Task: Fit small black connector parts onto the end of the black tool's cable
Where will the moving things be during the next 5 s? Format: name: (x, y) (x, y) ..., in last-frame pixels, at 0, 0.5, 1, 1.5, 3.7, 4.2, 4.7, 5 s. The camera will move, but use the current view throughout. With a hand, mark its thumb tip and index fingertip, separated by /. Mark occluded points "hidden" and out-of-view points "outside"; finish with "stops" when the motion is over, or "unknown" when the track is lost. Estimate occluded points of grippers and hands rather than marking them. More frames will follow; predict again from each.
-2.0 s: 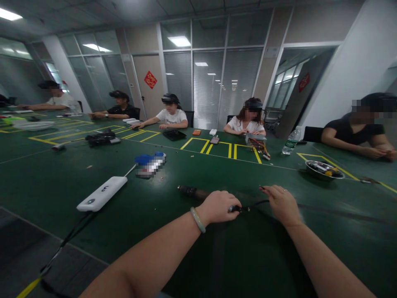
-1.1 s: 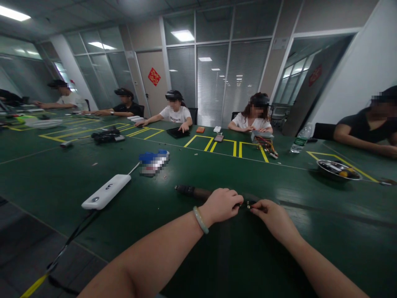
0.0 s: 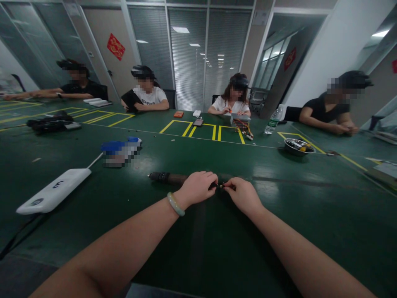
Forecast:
black corded electric screwdriver: (185, 180) (185, 180) (184, 180) (186, 180) hidden hidden hidden (363, 210)
left hand: (216, 188)/(215, 185) (216, 188)/(215, 185) (216, 188)/(215, 186) (216, 188)/(216, 186) (215, 202)/(216, 205) (217, 201)/(218, 205) (217, 201)/(220, 205) (218, 202)/(221, 205)

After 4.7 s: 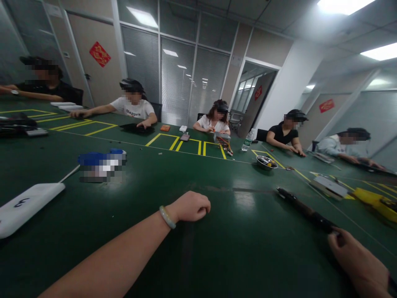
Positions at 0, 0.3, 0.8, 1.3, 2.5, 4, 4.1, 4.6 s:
black corded electric screwdriver: hidden (307, 210) (307, 211) (305, 209) (182, 188) (176, 191) stops
left hand: (205, 210)/(208, 213) (206, 211)/(208, 213) (205, 211)/(209, 213) (206, 210)/(208, 214) (201, 202)/(212, 179) (204, 203)/(203, 195) (204, 203)/(205, 197) (205, 203)/(205, 200)

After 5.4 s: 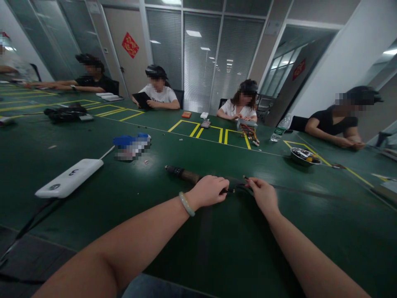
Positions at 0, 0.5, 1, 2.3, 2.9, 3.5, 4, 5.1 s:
small black connector with metal tip: (246, 177) (235, 190) (231, 193) (231, 193) (231, 192) hidden hidden hidden
right hand: (249, 182)/(246, 182) (239, 193)/(237, 193) (236, 195)/(235, 197) (235, 196)/(234, 198) (235, 195)/(234, 197) (232, 192)/(227, 188) stops

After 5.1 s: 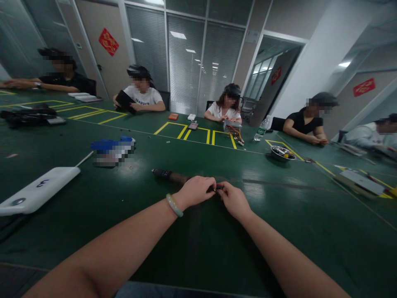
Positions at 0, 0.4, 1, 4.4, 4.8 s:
left hand: (215, 193)/(214, 188) (214, 193)/(213, 191) (213, 193)/(215, 189) (212, 203)/(214, 207) (220, 205)/(233, 201)

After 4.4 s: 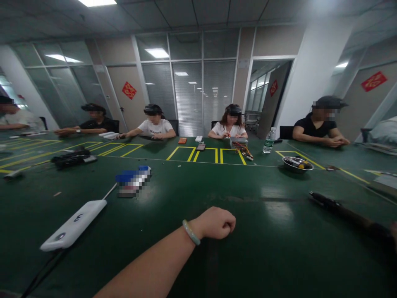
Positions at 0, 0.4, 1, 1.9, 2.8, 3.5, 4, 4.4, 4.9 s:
black corded electric screwdriver: hidden hidden (202, 204) (200, 210) (201, 209) (192, 207) (192, 208) (196, 208) (196, 208)
left hand: (228, 228)/(230, 232) (236, 230)/(248, 224) (226, 214)/(231, 190) (229, 218)/(230, 204) (230, 216)/(234, 209) (222, 216)/(222, 211) (223, 216)/(223, 214) (227, 218)/(227, 215) (228, 219)/(227, 216)

